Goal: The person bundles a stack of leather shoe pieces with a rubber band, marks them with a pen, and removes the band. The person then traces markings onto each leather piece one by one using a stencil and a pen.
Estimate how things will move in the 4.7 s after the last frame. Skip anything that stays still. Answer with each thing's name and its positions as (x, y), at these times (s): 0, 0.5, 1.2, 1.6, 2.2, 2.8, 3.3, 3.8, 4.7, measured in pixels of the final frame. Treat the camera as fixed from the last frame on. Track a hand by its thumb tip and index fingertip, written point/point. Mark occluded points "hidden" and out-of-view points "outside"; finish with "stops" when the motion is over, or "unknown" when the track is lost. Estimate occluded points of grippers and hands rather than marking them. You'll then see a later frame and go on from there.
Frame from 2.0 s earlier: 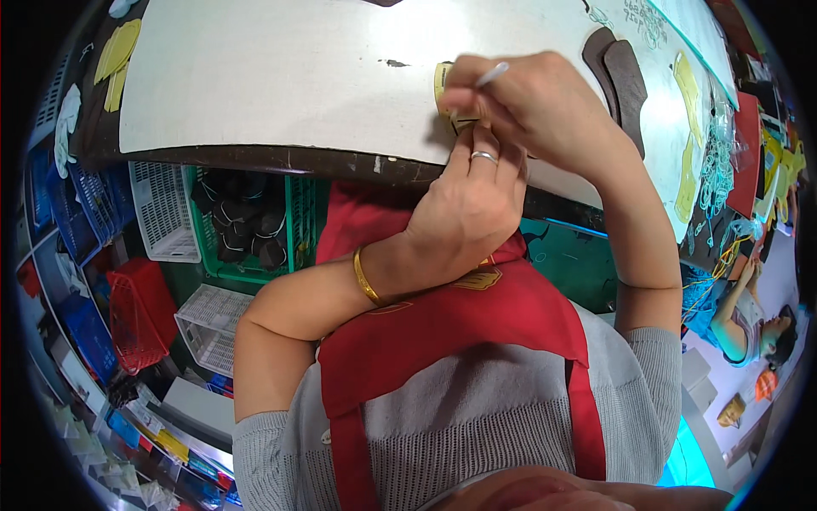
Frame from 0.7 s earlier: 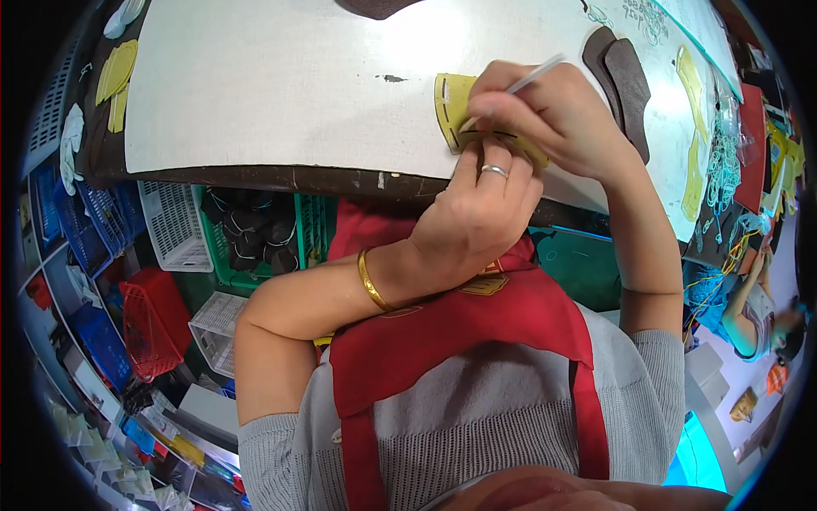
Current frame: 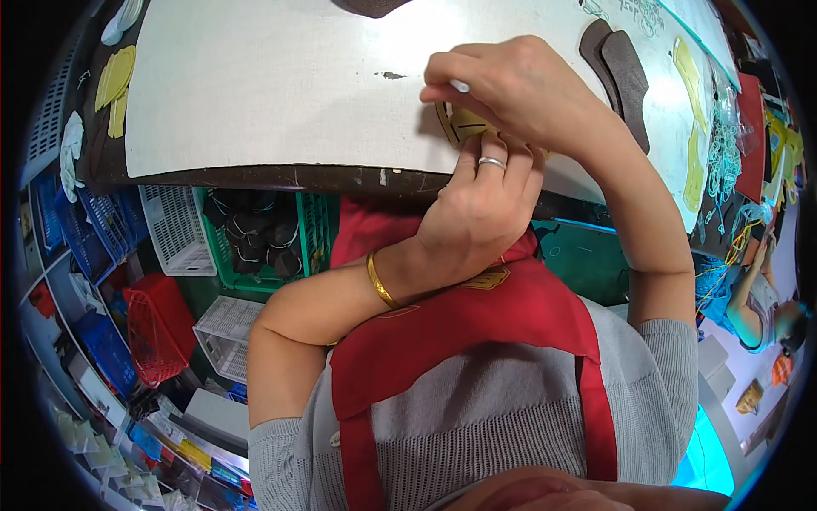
yellow slotted stencil: (467, 120) (467, 120) (467, 120) (467, 120) (650, 73) (478, 105) (482, 106) stops
thin silver marking pen: (456, 87) (524, 129) (590, 131) (557, 84) (698, 133) (542, 118) (574, 123) (593, 94) (595, 85)
dark brown leather shoe piece: hidden hidden hidden hidden (494, 89) (506, 150) hidden hidden hidden
left hand: (516, 188)/(522, 146) (515, 192)/(519, 151) (507, 172)/(525, 149) (504, 162)/(536, 139) (452, 127)/(475, 104) (461, 164)/(479, 134) (442, 160)/(486, 128) (491, 180)/(512, 137) (505, 184)/(531, 145)
right hand: (447, 92)/(443, 80) (491, 129)/(505, 122) (564, 123)/(573, 119) (556, 110)/(550, 104) (661, 108)/(651, 101) (525, 116)/(530, 109) (552, 132)/(562, 114) (557, 84)/(544, 84) (544, 83)/(543, 85)

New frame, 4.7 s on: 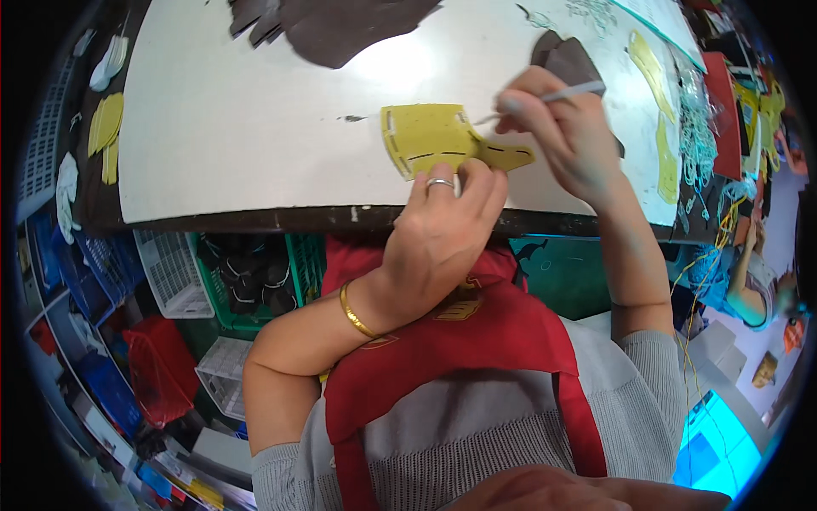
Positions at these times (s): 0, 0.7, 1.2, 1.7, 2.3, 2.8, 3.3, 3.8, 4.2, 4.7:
yellow slotted stencil: (444, 139) (444, 139) (558, 89) (450, 133) (439, 136) (422, 134) stops
thin silver marking pen: (541, 100) (577, 118) (615, 103) (528, 128) (543, 125) (464, 124) (472, 148) (468, 145) (514, 98) (598, 102)
dark brown leather shoe piece: hidden hidden (575, 138) (578, 84) stops
dark brown leather shoe piece: hidden hidden (343, 24) (388, 129) hidden hidden hidden hidden hidden hidden
left hand: (471, 208)/(491, 168) (463, 189)/(494, 161) (409, 97)/(404, 68) (419, 189)/(427, 163) (431, 191)/(467, 160) (474, 209)/(476, 173) (482, 209)/(478, 174) (480, 203)/(475, 178) (484, 198)/(487, 172) (469, 185)/(497, 157)
right hand: (490, 107)/(493, 109) (533, 126)/(543, 131) (585, 120)/(585, 118) (498, 134)/(496, 128) (525, 144)/(528, 124) (428, 150)/(438, 141) (431, 157)/(452, 139) (432, 156)/(450, 140) (482, 104)/(481, 104) (551, 104)/(544, 108)

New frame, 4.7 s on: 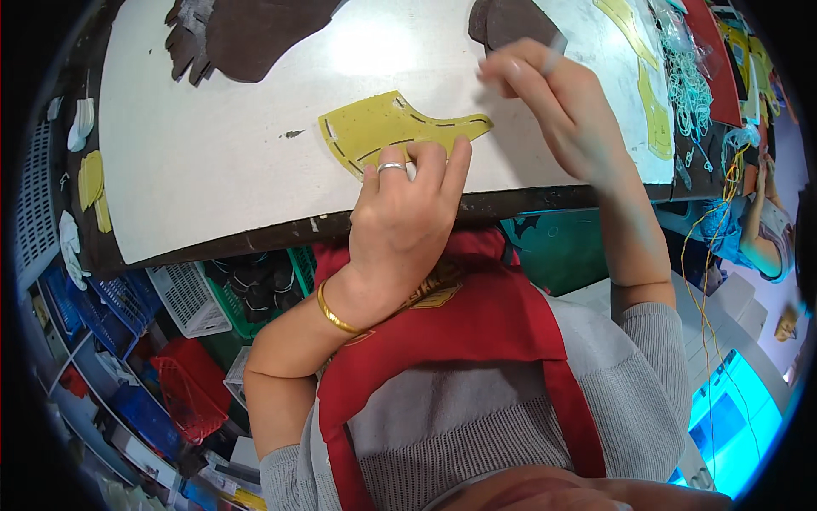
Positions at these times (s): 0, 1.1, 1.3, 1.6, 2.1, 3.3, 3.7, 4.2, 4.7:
yellow slotted stencil: (388, 130) (391, 125) (391, 125) (386, 125) (362, 127) (362, 127) (383, 120) (460, 70) (383, 134)
thin silver marking pen: (550, 59) (458, 110) (474, 94) (495, 102) (374, 122) (498, 104) (431, 107) (555, 66) (441, 117)
dark brown leather shoe piece: hidden (393, 174) (400, 170) hidden hidden hidden hidden (501, 52) (501, 52)
dark brown leather shoe piece: hidden hidden hidden hidden hidden hidden hidden (391, 133) (427, 170)
left hand: (424, 176)/(449, 141) (366, 184)/(377, 155) (374, 187)/(387, 151) (377, 191)/(409, 149) (430, 201)/(433, 156) (433, 179)/(438, 149) (414, 162)/(424, 139) (376, 180)/(379, 168) (377, 194)/(384, 165)
right hand: (492, 73)/(491, 78) (433, 119)/(435, 108) (455, 115)/(457, 96) (476, 125)/(479, 101) (346, 135)/(366, 134) (457, 108)/(480, 102) (445, 107)/(454, 98) (525, 78)/(516, 71) (434, 131)/(440, 117)

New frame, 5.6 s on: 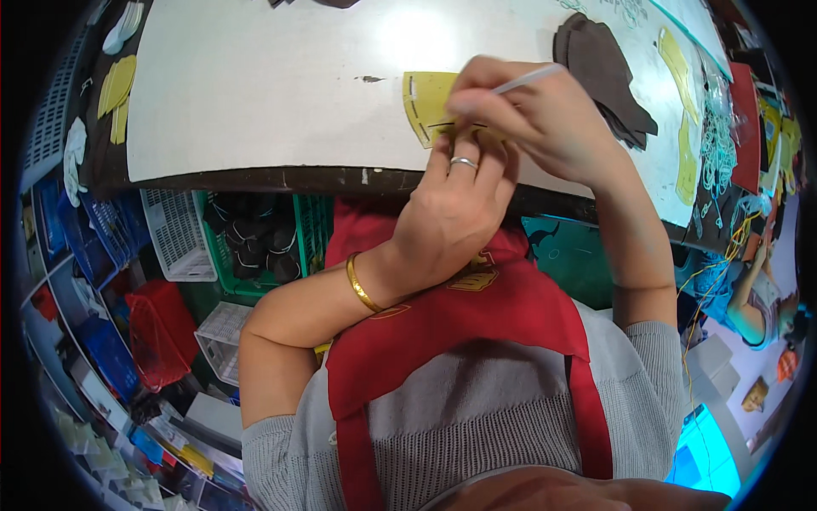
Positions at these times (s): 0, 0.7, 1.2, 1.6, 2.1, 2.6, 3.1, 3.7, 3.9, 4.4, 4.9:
yellow slotted stencil: (434, 101) (434, 101) (434, 101) (434, 101) (622, 49) (457, 107) (463, 107) (396, 96) stops
thin silver marking pen: (506, 87) (563, 103) (567, 118) (543, 89) (684, 117) (529, 121) (558, 104) (444, 106) (453, 100) (491, 123) (526, 68)
left hand: (491, 189)/(496, 145) (494, 189)/(507, 146) (490, 170)/(510, 143) (483, 159)/(500, 144) (430, 106)/(441, 72) (432, 158)/(450, 133) (446, 169)/(482, 132) (499, 198)/(501, 149) (500, 193)/(507, 146) (505, 191)/(500, 148) (499, 173)/(500, 146)
right hand: (461, 102)/(471, 101) (508, 109)/(522, 101) (531, 114)/(548, 114) (540, 105)/(540, 99) (643, 93)/(637, 84) (508, 118)/(509, 107) (538, 125)/(549, 103) (410, 129)/(429, 114) (417, 124)/(429, 109) (449, 127)/(458, 113) (487, 71)/(497, 70)

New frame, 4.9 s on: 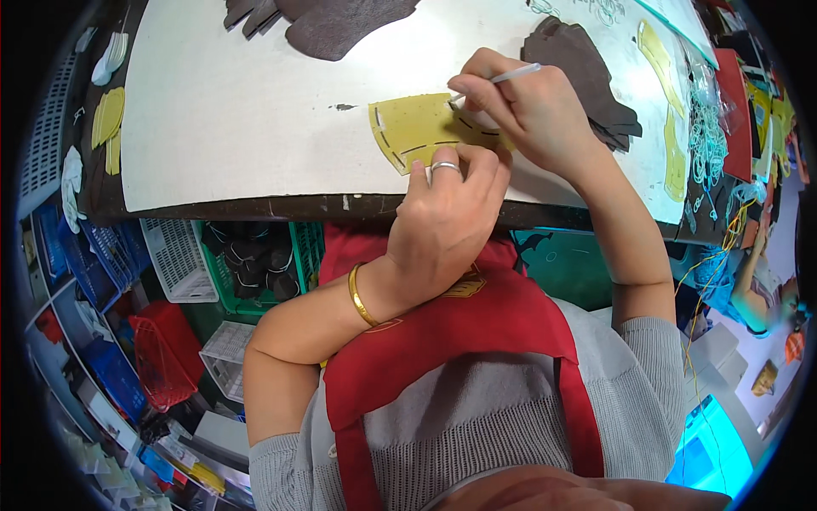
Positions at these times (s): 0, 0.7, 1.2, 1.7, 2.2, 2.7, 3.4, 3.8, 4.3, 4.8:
yellow slotted stencil: (429, 129) (421, 120) (491, 89) (427, 128) (427, 129) (428, 129) (428, 129) (428, 129) (428, 118) (485, 85)
thin silver marking pen: (495, 80) (479, 117) (604, 108) (505, 126) (531, 130) (420, 122) (529, 83) (544, 122) (480, 128) (585, 125)
dark brown leather shoe piece: (345, 26) (345, 26) (437, 133) hidden hidden hidden hidden hidden hidden (574, 68)
left hand: (477, 188)/(476, 162) (464, 172)/(468, 163) (413, 169)/(421, 148) (409, 184)/(422, 157) (418, 189)/(460, 158) (467, 210)/(472, 171) (470, 197)/(482, 161) (470, 187)/(477, 157) (455, 164)/(468, 146) (416, 173)/(429, 151)
right hand: (455, 88)/(468, 85) (493, 122)/(497, 112) (560, 101)/(553, 103) (483, 133)/(487, 120) (516, 146)/(524, 126) (391, 139)/(406, 127) (482, 88)/(481, 82) (506, 123)/(523, 117) (499, 128)/(503, 120) (550, 108)/(546, 100)

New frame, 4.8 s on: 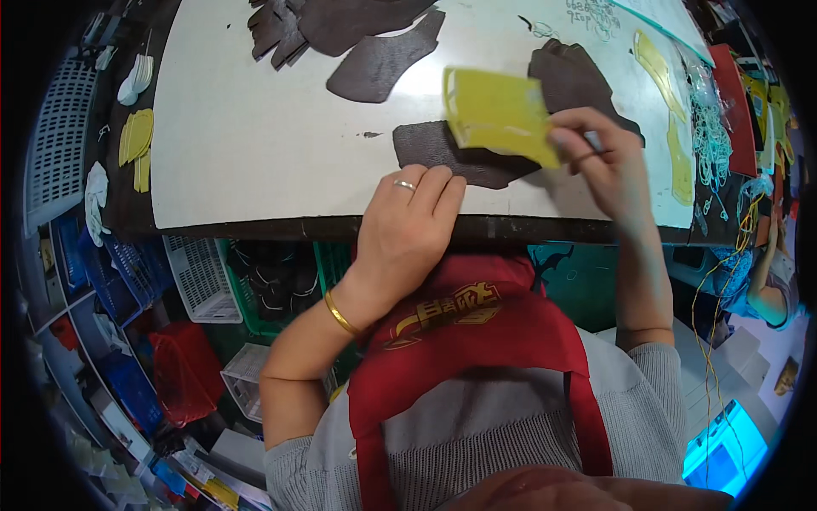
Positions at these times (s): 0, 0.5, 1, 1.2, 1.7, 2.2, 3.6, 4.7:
yellow slotted stencil: (500, 112) (448, 153) (445, 153) (449, 154) (449, 154) (449, 154) (449, 154) (454, 160)
thin silver marking pen: (592, 143) (515, 165) (546, 164) (568, 142) (465, 100) (441, 150) (512, 121) (516, 157)
dark brown leather shoe piece: (457, 155) (482, 190) hidden hidden hidden hidden hidden (579, 98)
dark brown leather shoe piece: (382, 63) (382, 63) (382, 63) (382, 63) (382, 63) (382, 63) (382, 63) (489, 200)
left hand: (442, 197)/(453, 176) (431, 209)/(444, 178) (438, 211)/(471, 178) (463, 218)/(480, 178) (486, 228)/(490, 184) (490, 229)/(488, 185) (473, 200)/(492, 172) (439, 210)/(448, 185)
right hand: (559, 130)/(555, 122) (499, 164)/(499, 150) (527, 164)/(537, 145) (541, 144)/(549, 129) (433, 123)/(445, 125) (404, 168)/(416, 157) (520, 130)/(520, 120) (505, 171)/(504, 153)

